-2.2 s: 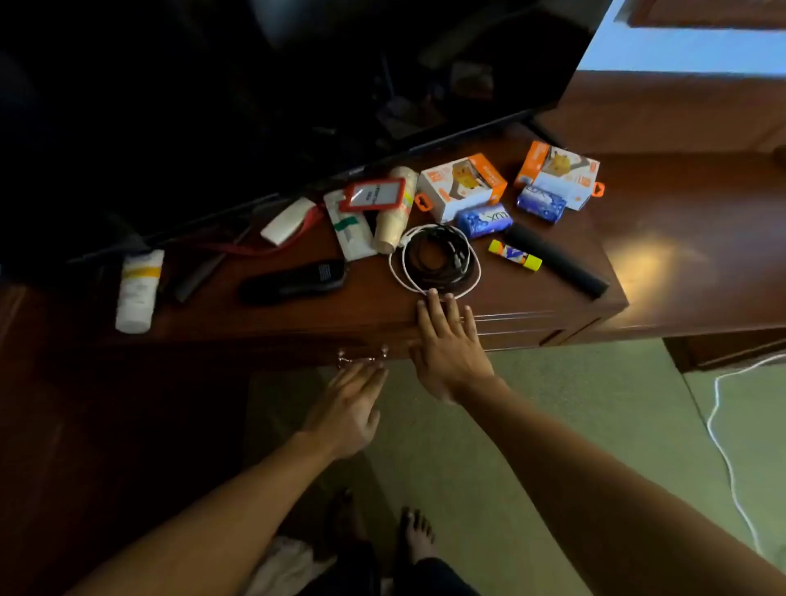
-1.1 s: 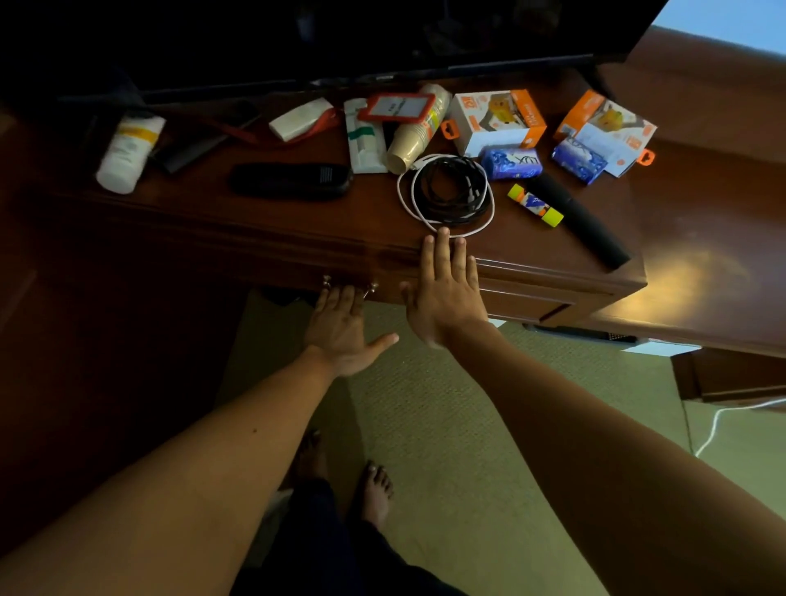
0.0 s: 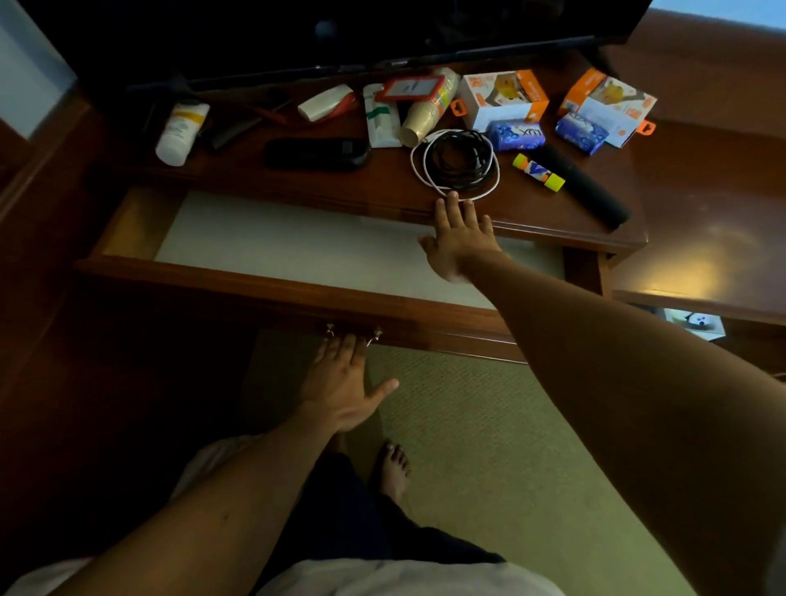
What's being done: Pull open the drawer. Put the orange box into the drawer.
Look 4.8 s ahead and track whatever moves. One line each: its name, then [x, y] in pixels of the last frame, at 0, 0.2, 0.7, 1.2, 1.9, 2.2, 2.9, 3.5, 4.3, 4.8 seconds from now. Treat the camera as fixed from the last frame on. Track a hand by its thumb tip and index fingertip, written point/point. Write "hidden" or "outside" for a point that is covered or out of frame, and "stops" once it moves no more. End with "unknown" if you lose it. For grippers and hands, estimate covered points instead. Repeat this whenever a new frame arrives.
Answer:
wooden drawer: [350, 268] [348, 274] [344, 287] [342, 290] [346, 291] [455, 273] stops
orange and white charger box: [502, 97] [502, 97] [502, 97] [502, 97] [502, 97] [502, 97] [502, 97] [500, 93] [522, 88] [507, 99]
orange and white charger box: [608, 106] [608, 106] [608, 106] [608, 106] [608, 106] [608, 106] [608, 106] [611, 98] [592, 102] [582, 117]
left hand: [395, 377]/[360, 332] [392, 392]/[358, 345] [391, 423]/[354, 372] [390, 439]/[352, 385] [395, 433]/[369, 390] [419, 332]/[402, 314] [493, 158]/[497, 135] [561, 96]/[544, 66] [558, 82]/[529, 57] [552, 73]/[490, 57]
right hand: [423, 233]/[442, 199] [419, 232]/[441, 199] [420, 233]/[442, 203] [417, 239]/[443, 212] [428, 265]/[445, 233] [453, 276]/[446, 262] [517, 155]/[521, 150] [585, 95]/[606, 71] [601, 58]/[632, 51] [580, 71]/[622, 64]

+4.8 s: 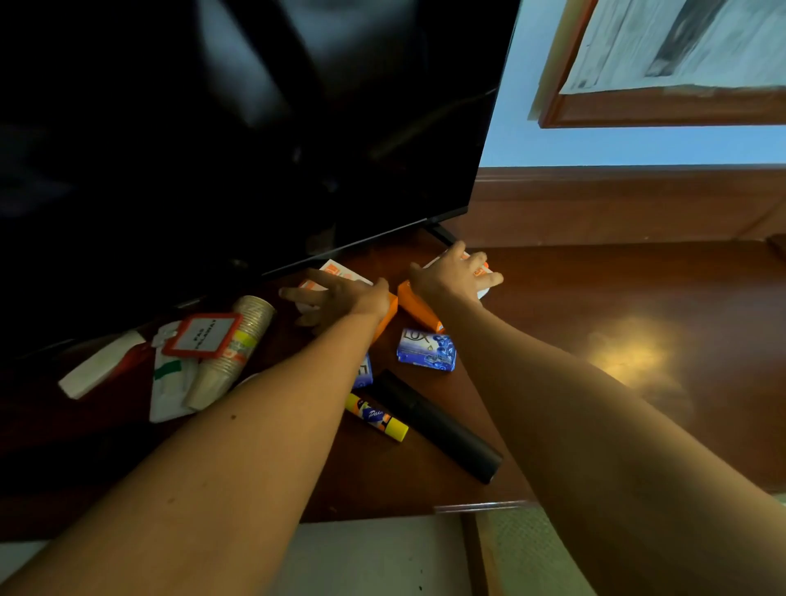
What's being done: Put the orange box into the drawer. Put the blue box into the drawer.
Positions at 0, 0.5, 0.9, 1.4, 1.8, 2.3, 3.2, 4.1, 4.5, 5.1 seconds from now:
orange and white charger box: [348, 295] [335, 302] [300, 436] outside outside outside outside outside outside outside
orange and white charger box: [442, 291] [432, 301] [409, 458] outside outside outside outside outside stops
left hand: [379, 277]/[304, 271] [372, 310]/[307, 254] [340, 468]/[272, 377] outside/[299, 594] outside/[318, 590] outside outside outside outside/[350, 540] [357, 394]/[355, 346]
right hand: [414, 266]/[461, 245] [397, 290]/[429, 255] [356, 469]/[409, 391] outside/[405, 588] outside/[418, 591] outside/[423, 590] outside outside/[434, 594] outside/[405, 544] [407, 382]/[409, 347]

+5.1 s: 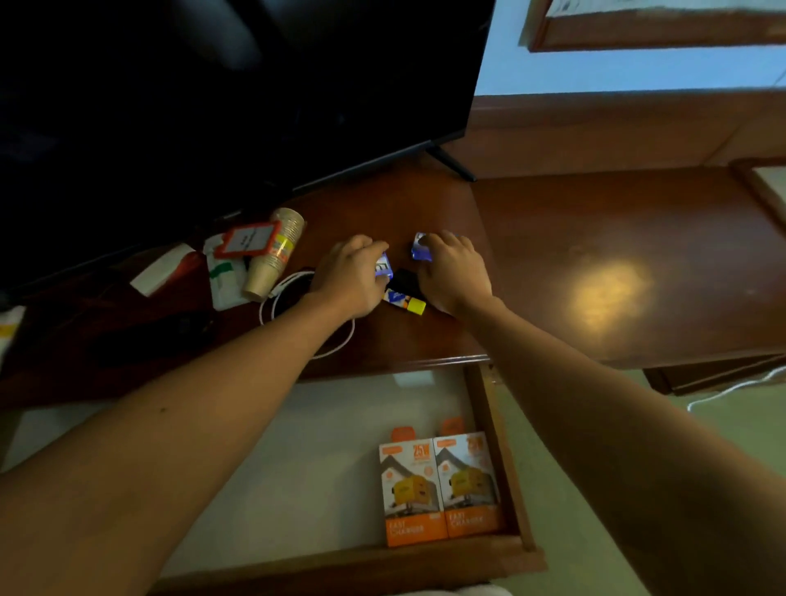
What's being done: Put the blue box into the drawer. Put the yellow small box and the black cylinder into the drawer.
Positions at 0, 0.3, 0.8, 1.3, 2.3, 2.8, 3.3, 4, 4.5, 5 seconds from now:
blue Lux soap box: [375, 267] [377, 269] [372, 263] [342, 358] [368, 513] stops
blue Lux soap box: [429, 248] [426, 247] [415, 250] [386, 343] [378, 440] [348, 440] [356, 455] stops
yellow glue stick: [403, 301] [403, 301] [403, 301] [403, 301] [403, 301] [403, 301] [403, 301] [403, 301] [388, 330] [367, 390]
black cylinder: [411, 283] [411, 283] [411, 283] [411, 283] [411, 283] [411, 283] [411, 283] [411, 283] [440, 301] [431, 322]
left hand: [385, 275]/[380, 240] [381, 273]/[381, 244] [376, 268]/[369, 233] [353, 376]/[336, 336] [363, 501]/[361, 506] [323, 490]/[333, 479] [311, 487]/[322, 459] [359, 384]/[372, 364] [377, 332]/[394, 317] [366, 404]/[363, 381]
right hand: [425, 264]/[424, 239] [425, 266]/[421, 230] [411, 274]/[413, 229] [381, 371]/[392, 328] [365, 445]/[383, 415] [328, 440]/[356, 415] [340, 460]/[365, 427] [409, 355]/[415, 345] [434, 315]/[435, 290] [434, 342]/[443, 310]

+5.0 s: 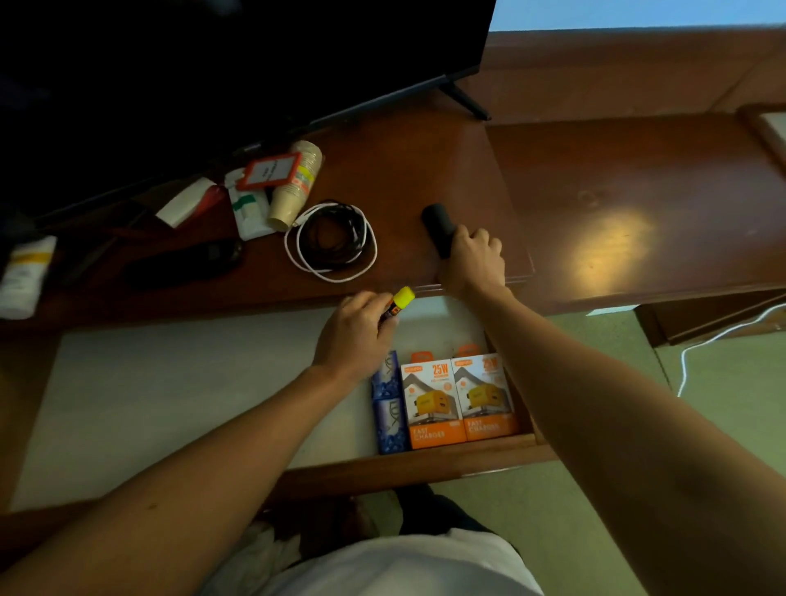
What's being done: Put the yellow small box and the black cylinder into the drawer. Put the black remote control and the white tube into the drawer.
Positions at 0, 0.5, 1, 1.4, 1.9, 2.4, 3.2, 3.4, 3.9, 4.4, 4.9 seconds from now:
yellow glue stick: [392, 308] [359, 414] [365, 423] [365, 433] stops
black cylinder: [451, 246] [405, 334] [394, 370] [362, 380] [337, 399] [338, 396] [342, 406] [340, 406] [330, 413] stops
left hand: [393, 319]/[389, 299] [365, 415]/[356, 424] [377, 431]/[360, 431] [340, 415]/[337, 426] [300, 402]/[303, 389] [298, 414]/[292, 373] [298, 415]/[291, 373] [297, 415]/[291, 373] [299, 366]/[295, 334] [232, 260]/[228, 232] [178, 275]/[169, 242]
right hand: [453, 266]/[461, 237] [395, 357]/[413, 327] [385, 389]/[403, 368] [355, 398]/[371, 374] [329, 409]/[346, 391] [332, 406]/[347, 374] [329, 404]/[328, 361] [324, 404]/[324, 354] [332, 335]/[334, 318] [286, 231]/[289, 229] [224, 220]/[228, 200]

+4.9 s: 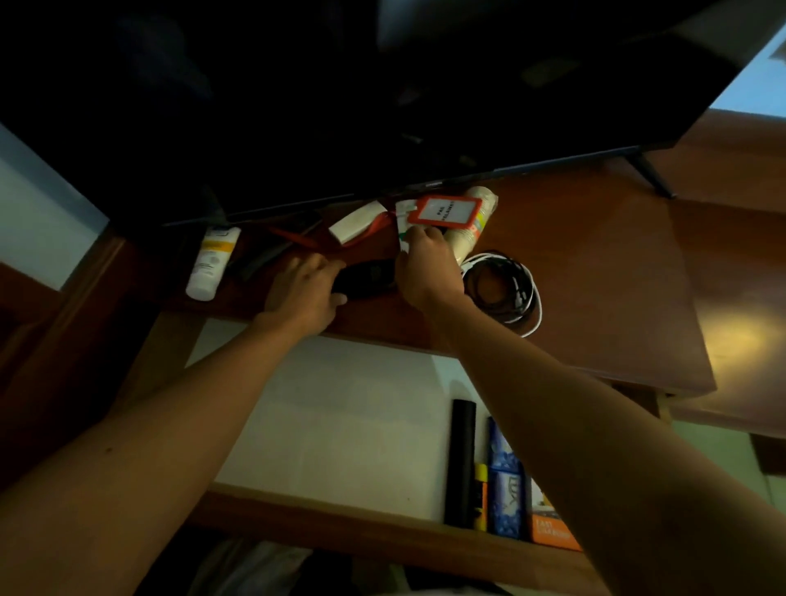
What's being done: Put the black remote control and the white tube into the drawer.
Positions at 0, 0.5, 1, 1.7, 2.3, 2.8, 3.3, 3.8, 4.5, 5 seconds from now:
rounded black remote control: [344, 281] [330, 274] [329, 273] [337, 309] [383, 411] [379, 443] [382, 447] [397, 452] stops
flat white pack with green band: [414, 230] [410, 234] [399, 240] [396, 311] [425, 433] [425, 451] [427, 464] [430, 474] stops
left hand: [343, 294]/[340, 260] [337, 289]/[318, 262] [335, 290]/[316, 265] [342, 331]/[324, 311] [392, 436]/[366, 409] [395, 459]/[373, 410] [398, 460]/[388, 393] [409, 466]/[395, 398] [396, 479]/[407, 396] [398, 477]/[399, 396]
right hand: [403, 255]/[408, 235] [403, 245]/[417, 234] [381, 263]/[405, 231] [373, 345]/[413, 314] [401, 472]/[438, 435] [404, 487]/[434, 446] [411, 441]/[430, 405] [417, 458]/[432, 417] stops

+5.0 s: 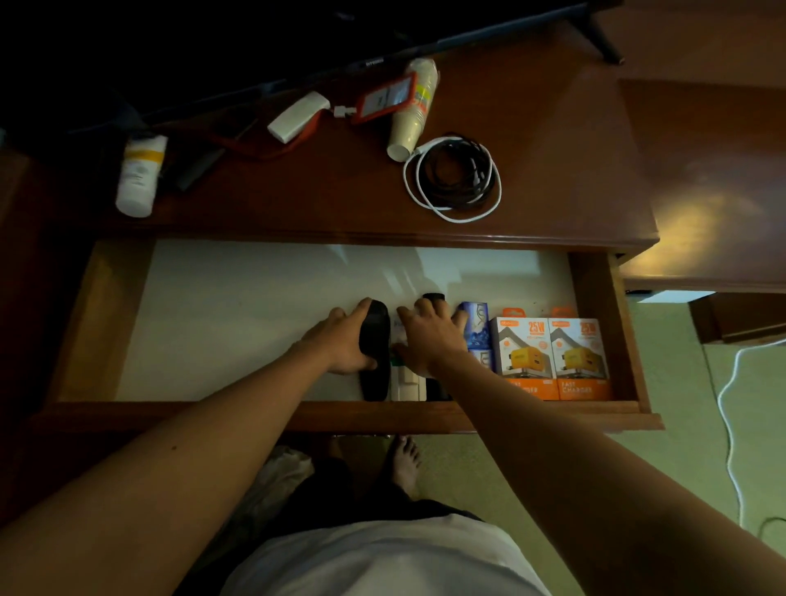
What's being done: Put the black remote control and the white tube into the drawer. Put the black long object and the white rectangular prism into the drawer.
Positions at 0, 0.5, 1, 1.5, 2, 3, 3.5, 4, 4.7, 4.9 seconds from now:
long flat black remote: [206, 160] [206, 160] [211, 141] [212, 146] [215, 155] [253, 218] [294, 288] [305, 342] [318, 349] [321, 349]
white rectangular block: [298, 117] [298, 117] [299, 113] [318, 109] [301, 113] [310, 194] [341, 283] [341, 344] [351, 367] [351, 368]
left hand: [377, 366]/[369, 295] [249, 214]/[248, 193] [218, 178]/[204, 144] [212, 173]/[194, 128] [222, 169]/[195, 137] [266, 252]/[240, 224] [299, 329]/[275, 294] [321, 359]/[296, 310] [322, 364]/[309, 315] [322, 364]/[309, 318]
right hand: [393, 346]/[401, 309] [300, 213]/[309, 216] [259, 154]/[268, 120] [267, 120]/[307, 101] [278, 148]/[312, 109] [277, 197]/[322, 188] [311, 293]/[348, 283] [324, 355]/[344, 323] [342, 370]/[354, 338] [342, 370]/[353, 339]

